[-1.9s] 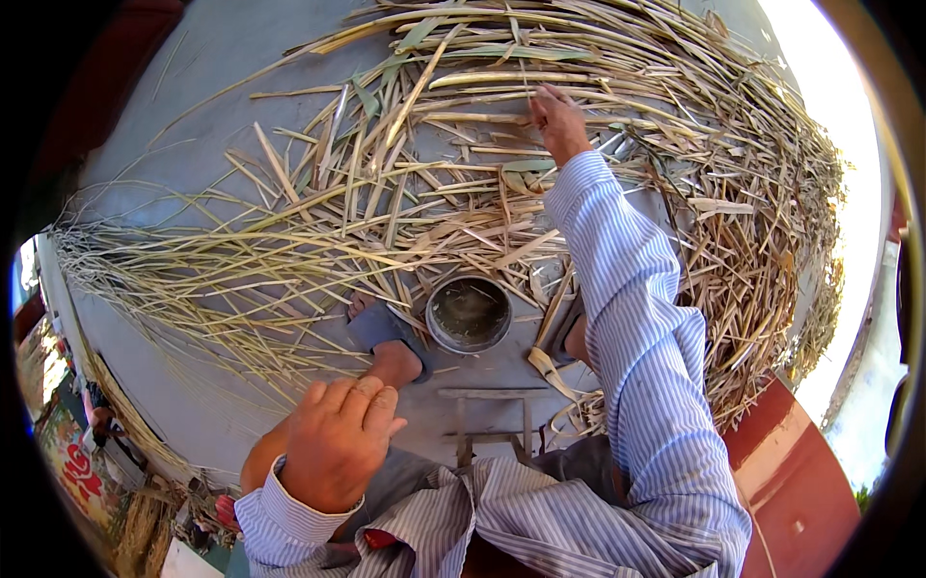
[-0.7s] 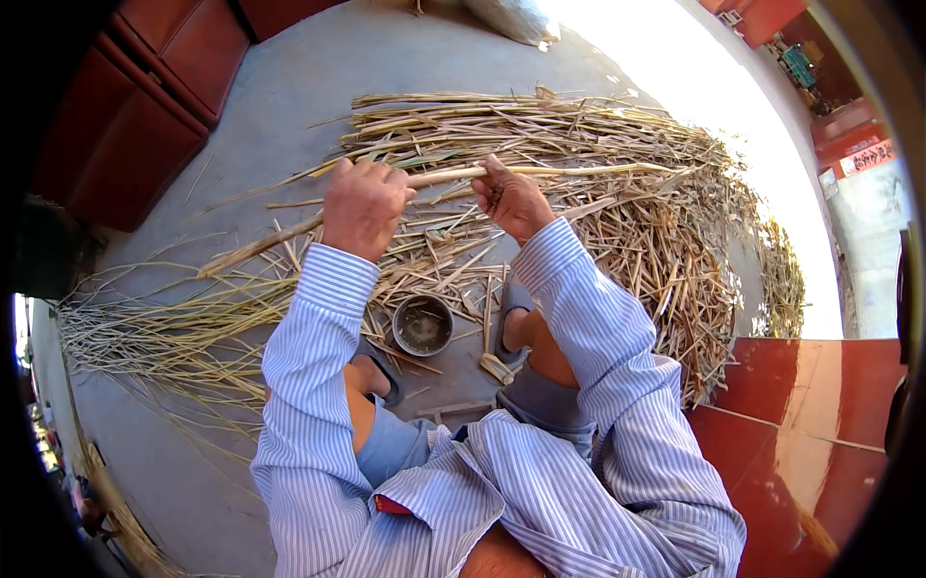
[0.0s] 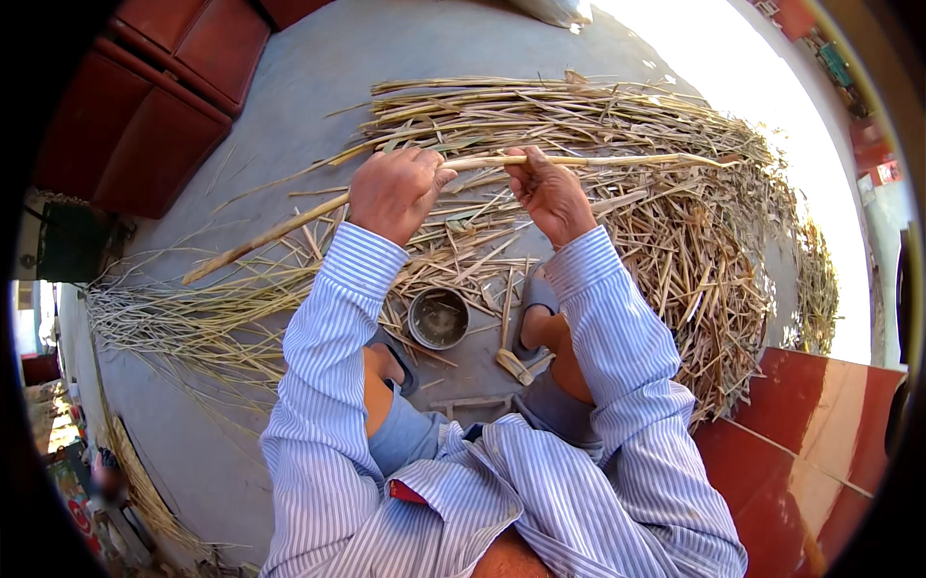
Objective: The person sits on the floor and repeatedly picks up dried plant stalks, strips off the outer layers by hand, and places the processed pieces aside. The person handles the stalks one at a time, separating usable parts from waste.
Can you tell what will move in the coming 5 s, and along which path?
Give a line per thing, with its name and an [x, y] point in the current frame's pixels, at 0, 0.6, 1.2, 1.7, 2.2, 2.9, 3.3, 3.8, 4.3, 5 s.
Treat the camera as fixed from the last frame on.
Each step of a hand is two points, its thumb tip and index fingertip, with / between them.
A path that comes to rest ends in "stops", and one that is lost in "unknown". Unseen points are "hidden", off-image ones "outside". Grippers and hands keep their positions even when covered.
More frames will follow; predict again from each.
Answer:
long dried plant stalk: [475, 162] [432, 154] [472, 138] [462, 154] [475, 163] [445, 159] [440, 166] [435, 158] [410, 169] [398, 174]
left hand: [457, 178]/[436, 167] [393, 171]/[369, 175] [373, 158]/[350, 161] [394, 140]/[379, 144] [452, 172]/[424, 171] [404, 177]/[379, 177] [397, 185]/[371, 189] [406, 173]/[382, 169] [314, 204]/[287, 208] [375, 189]/[347, 197]
right hand: [537, 148]/[521, 148] [464, 144]/[451, 153] [589, 143]/[573, 147] [566, 143]/[557, 139] [539, 143]/[528, 142] [576, 130]/[561, 126] [588, 133]/[574, 134] [524, 139]/[514, 138] [642, 148]/[627, 142] [553, 121]/[536, 120]

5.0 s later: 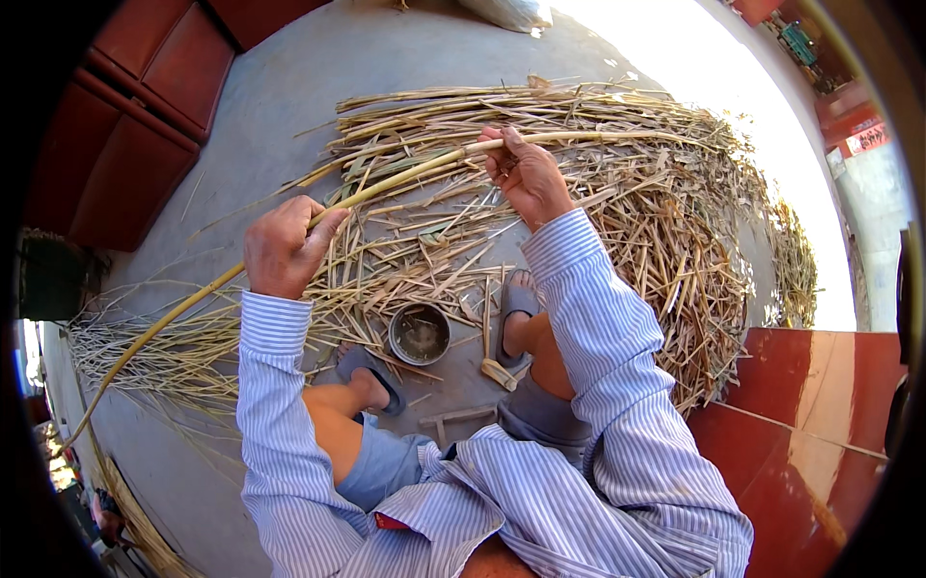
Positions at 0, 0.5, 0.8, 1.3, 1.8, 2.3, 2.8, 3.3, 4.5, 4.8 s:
long dried plant stalk: [365, 195] [366, 177] [341, 176] [334, 187] [324, 203] [345, 210] [345, 217] [337, 217] [315, 246] [337, 247]
left hand: [343, 212]/[317, 223] [361, 190]/[338, 193] [323, 196]/[303, 200] [315, 201]/[298, 207] [280, 231]/[261, 236] [336, 223]/[317, 232] [338, 231]/[321, 241] [340, 226]/[322, 230] [310, 261]/[296, 267] [330, 260]/[311, 265]
right hand: [515, 127]/[498, 128] [444, 167]/[433, 175] [590, 145]/[580, 144] [537, 121]/[529, 114] [596, 125]/[581, 126] [580, 111]/[559, 108] [519, 107]/[500, 104] [484, 134]/[478, 138] [488, 125]/[479, 136] [558, 105]/[548, 111]

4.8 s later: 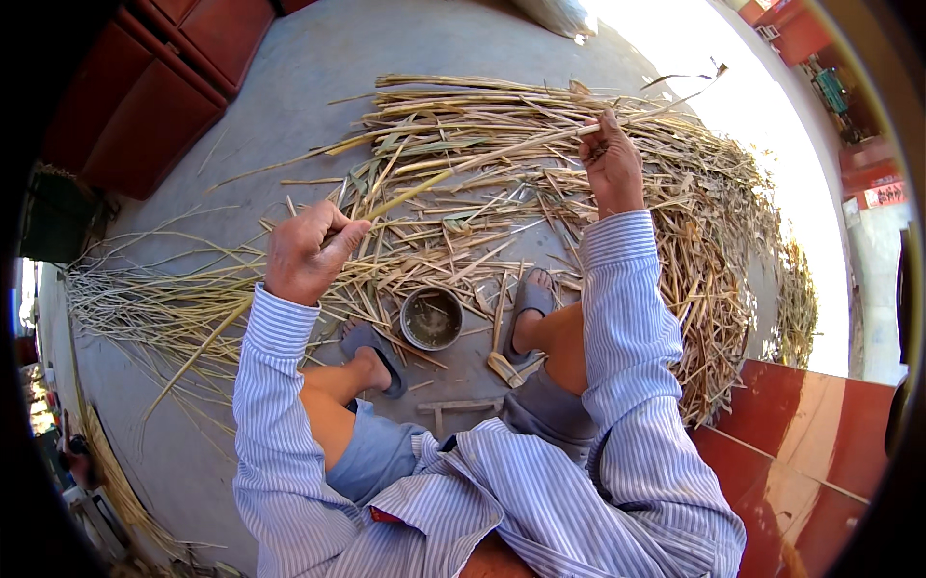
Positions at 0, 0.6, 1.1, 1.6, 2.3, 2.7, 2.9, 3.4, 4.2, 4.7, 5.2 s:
long dried plant stalk: [373, 215] [394, 205] [407, 194] [411, 202] [386, 220] [405, 210] [414, 208] [391, 218] [395, 194] [376, 199] [378, 177]
left hand: [366, 227]/[344, 230] [392, 219]/[369, 224] [403, 208]/[381, 211] [405, 216]/[380, 219] [379, 233]/[357, 233] [401, 221]/[380, 223] [405, 220]/[384, 224] [383, 231]/[365, 231] [390, 206]/[369, 215] [366, 210]/[344, 216] [360, 187]/[339, 200]
right hand: [609, 112]/[598, 116] [524, 115]/[519, 125] [517, 129]/[512, 139] [556, 122]/[541, 121] [612, 124]/[601, 131] [623, 127]/[607, 127] [546, 127]/[531, 127] [591, 123]/[578, 130] [525, 124]/[508, 124] [623, 118]/[607, 125] [656, 139]/[638, 138]

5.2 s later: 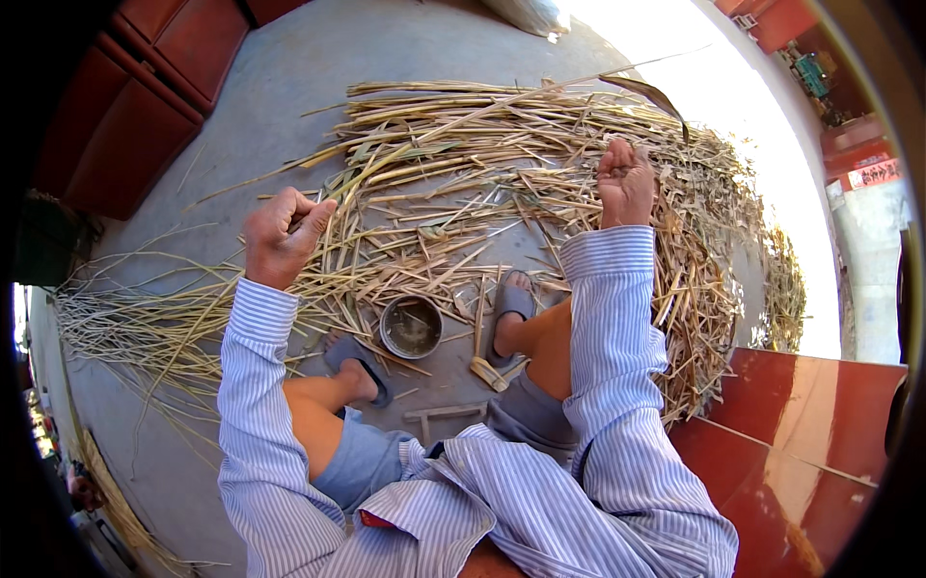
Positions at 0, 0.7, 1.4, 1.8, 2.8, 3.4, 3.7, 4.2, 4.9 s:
long dried plant stalk: [342, 192] [358, 210] [357, 201] [356, 189] [357, 218] [344, 214] [343, 205] [373, 206] [373, 230]
left hand: [325, 204]/[305, 218] [351, 227]/[328, 233] [349, 213]/[331, 219] [347, 200]/[325, 206] [350, 230]/[327, 234] [338, 226]/[317, 230] [336, 217]/[320, 219] [376, 214]/[354, 216] [375, 237]/[355, 236]
right hand: [625, 133]/[606, 134] [539, 117]/[529, 129] [548, 125]/[539, 137] [625, 134]/[611, 138] [594, 122]/[585, 126] [554, 121]/[545, 132] [547, 123]/[540, 134] [490, 140]/[474, 143] [584, 126]/[579, 133]

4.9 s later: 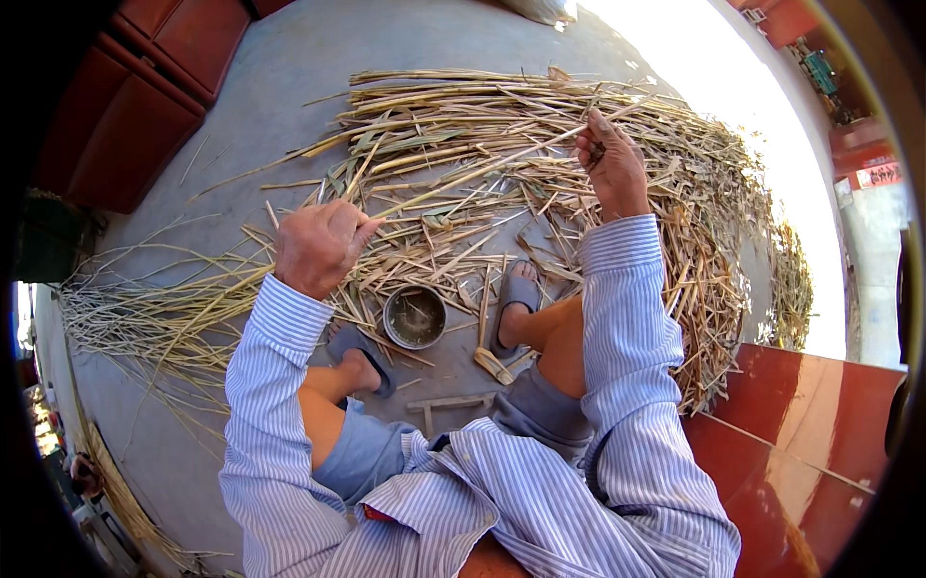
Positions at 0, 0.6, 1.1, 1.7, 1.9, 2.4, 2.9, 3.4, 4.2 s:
long dried plant stalk: [376, 218] [379, 212] [371, 227] [369, 228] [369, 222] [365, 240] [359, 241] [363, 247] [306, 258]
left hand: [379, 225]/[358, 224] [381, 221]/[360, 221] [375, 236]/[354, 236] [368, 237]/[344, 238] [365, 233]/[341, 234] [363, 249]/[342, 248] [353, 251]/[334, 253] [366, 256]/[340, 257] [366, 251]/[350, 246]
right hand: [597, 114]/[591, 121] [535, 114]/[524, 125] [591, 116]/[583, 125] [597, 124]/[578, 107] [587, 121]/[571, 104] [603, 113]/[596, 125] [625, 136]/[615, 137] [603, 146]/[599, 147] [631, 179]/[638, 181]

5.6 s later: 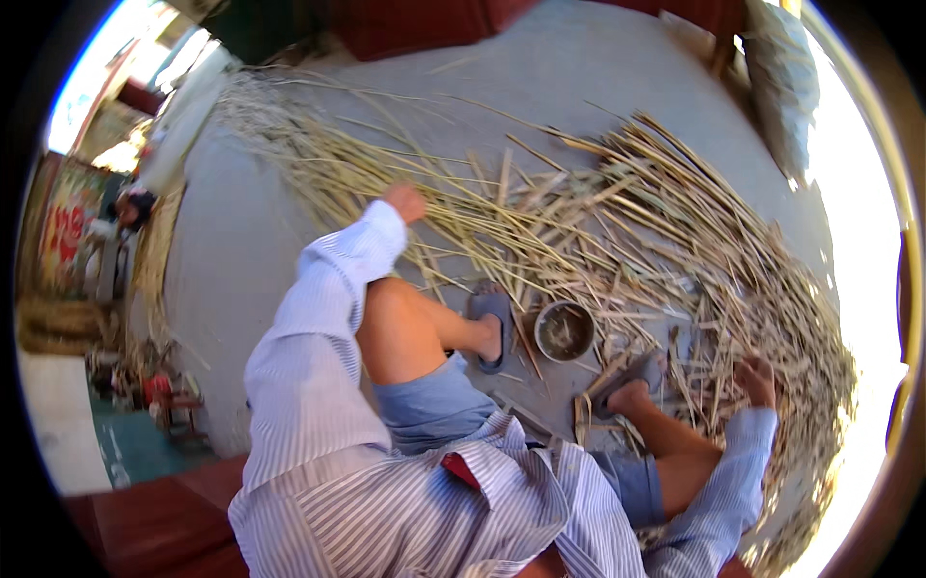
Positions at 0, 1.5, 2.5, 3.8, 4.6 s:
long dried plant stalk with husk: hidden [649, 227] [581, 164] [608, 200] [666, 215]
left hand: [413, 207]/[408, 209] [550, 359]/[561, 354] [596, 163]/[592, 143] [737, 271]/[731, 249] [689, 222]/[676, 214]
right hand: [741, 362]/[742, 360] [676, 212]/[685, 199] [795, 323]/[799, 313] [771, 271]/[762, 268] [746, 255]/[730, 251]

